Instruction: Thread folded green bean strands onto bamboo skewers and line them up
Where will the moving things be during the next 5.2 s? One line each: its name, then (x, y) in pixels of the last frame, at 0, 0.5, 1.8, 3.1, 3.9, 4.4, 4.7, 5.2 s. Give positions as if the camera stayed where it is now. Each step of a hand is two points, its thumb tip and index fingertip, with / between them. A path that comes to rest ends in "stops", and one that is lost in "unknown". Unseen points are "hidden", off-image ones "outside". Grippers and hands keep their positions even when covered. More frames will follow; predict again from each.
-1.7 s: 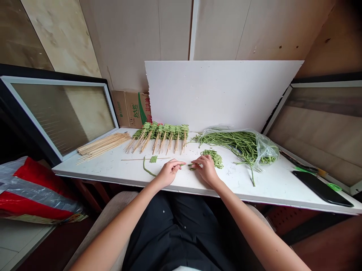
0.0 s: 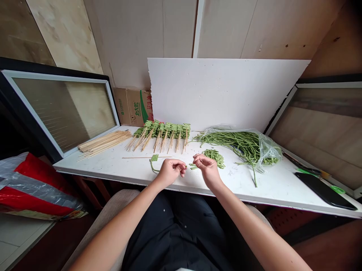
long green bean: (158, 172) (159, 173) (162, 169) (176, 165) (178, 167) stops
left hand: (187, 164)/(186, 169) (183, 163)/(186, 163) (185, 168)/(187, 173) (185, 166)/(184, 158) (189, 167)/(189, 169) (190, 167)/(189, 172) (187, 164)/(187, 169) (188, 166)/(188, 174)
right hand: (193, 161)/(193, 164) (194, 165)/(192, 162) (191, 165)/(185, 168) (191, 162)/(188, 159) (190, 164)/(187, 167) (189, 166)/(189, 167) (189, 165)/(188, 165) (192, 163)/(190, 169)

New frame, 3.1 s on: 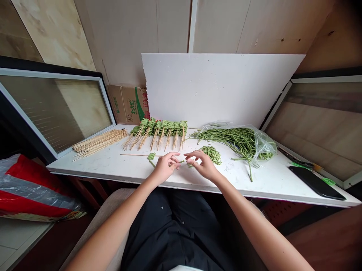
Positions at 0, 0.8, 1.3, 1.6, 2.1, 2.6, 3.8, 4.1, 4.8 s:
left hand: (182, 163)/(181, 155) (186, 164)/(186, 166) (187, 164)/(186, 168) (184, 161)/(184, 166) (185, 163)/(185, 170) (179, 158)/(184, 157) (182, 164)/(184, 170) (182, 165)/(185, 169) (181, 164)/(182, 153)
right hand: (188, 159)/(184, 156) (187, 160)/(184, 164) (185, 163)/(186, 163) (186, 161)/(184, 162) (189, 160)/(186, 165) (190, 161)/(189, 160) (188, 161)/(183, 164) (187, 161)/(187, 163) (187, 160)/(183, 158)

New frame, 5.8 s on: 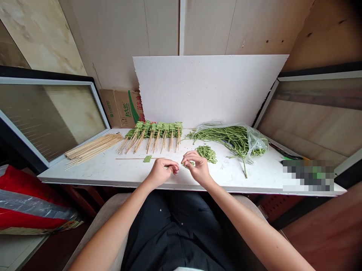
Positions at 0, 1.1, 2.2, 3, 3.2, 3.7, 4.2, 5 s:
left hand: (177, 165)/(178, 170) (177, 163)/(178, 159) (176, 157)/(176, 161) (180, 162)/(179, 162) (180, 162)/(178, 164) (182, 165)/(179, 169) (181, 164)/(179, 170) (176, 158)/(176, 159)
right hand: (184, 159)/(182, 163) (183, 159)/(181, 159) (189, 153)/(189, 154) (180, 162)/(177, 162) (181, 162)/(177, 161) (182, 164)/(177, 165) (185, 158)/(184, 161) (176, 167)/(174, 160)

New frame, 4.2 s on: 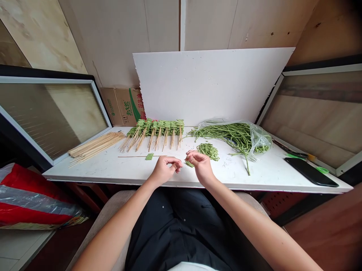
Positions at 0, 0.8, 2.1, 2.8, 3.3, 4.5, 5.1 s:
bamboo skewer with green bean pieces: (148, 157) (148, 157) (164, 144) (167, 145) (168, 146) stops
left hand: (183, 162)/(181, 168) (178, 155)/(177, 156) (149, 146)/(152, 147) (152, 147)/(155, 149) (152, 148)/(156, 149) (146, 148)/(155, 149) (150, 151)/(159, 151)
right hand: (187, 155)/(187, 159) (178, 164)/(176, 158) (198, 145)/(196, 143) (200, 142)/(195, 142) (200, 142)/(195, 142) (198, 143)/(196, 144) (200, 142)/(199, 146)

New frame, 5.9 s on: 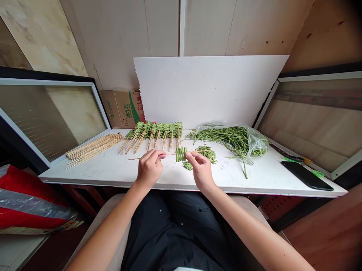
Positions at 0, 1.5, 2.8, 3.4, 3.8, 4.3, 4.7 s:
short green bean piece: (186, 154) (176, 149) (179, 149) stops
short green bean piece: hidden (188, 153) (198, 146) (198, 147) (197, 147) stops
left hand: (158, 155)/(165, 157) (154, 153)/(158, 153) (156, 153)/(160, 155) stops
right hand: (186, 154)/(186, 158) (189, 155)/(188, 156) (201, 143)/(197, 145) (200, 144)/(197, 146) (199, 145)/(196, 146) (197, 146)/(195, 149) (196, 147)/(194, 149)

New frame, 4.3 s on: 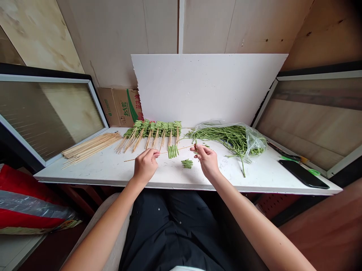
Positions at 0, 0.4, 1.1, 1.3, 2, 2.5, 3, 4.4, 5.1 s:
bamboo skewer with green bean pieces: (164, 153) (165, 152) (168, 156) (167, 155) (166, 152) (164, 152) (165, 152) (169, 153) (172, 157)
short green bean piece: (195, 147) (194, 147) (185, 153) (184, 152) (180, 150) (178, 149) (178, 149) (182, 149) (183, 153)
short green bean piece: hidden hidden hidden hidden (188, 161) (192, 152) (199, 148) (189, 149) (185, 153)
left hand: (152, 155)/(159, 155) (153, 155)/(159, 155) (158, 156)/(165, 157) (158, 155)/(163, 156) (158, 153)/(161, 155) (156, 152)/(159, 154) (157, 154)/(161, 154) (162, 155)/(164, 156) (164, 159)/(168, 160)
right hand: (196, 145)/(194, 147) (195, 146)/(193, 148) (186, 152)/(184, 156) (192, 151)/(186, 153) (190, 161)/(186, 162) (195, 152)/(192, 154) (197, 147)/(196, 149) (191, 148)/(189, 149) (185, 152)/(185, 156)

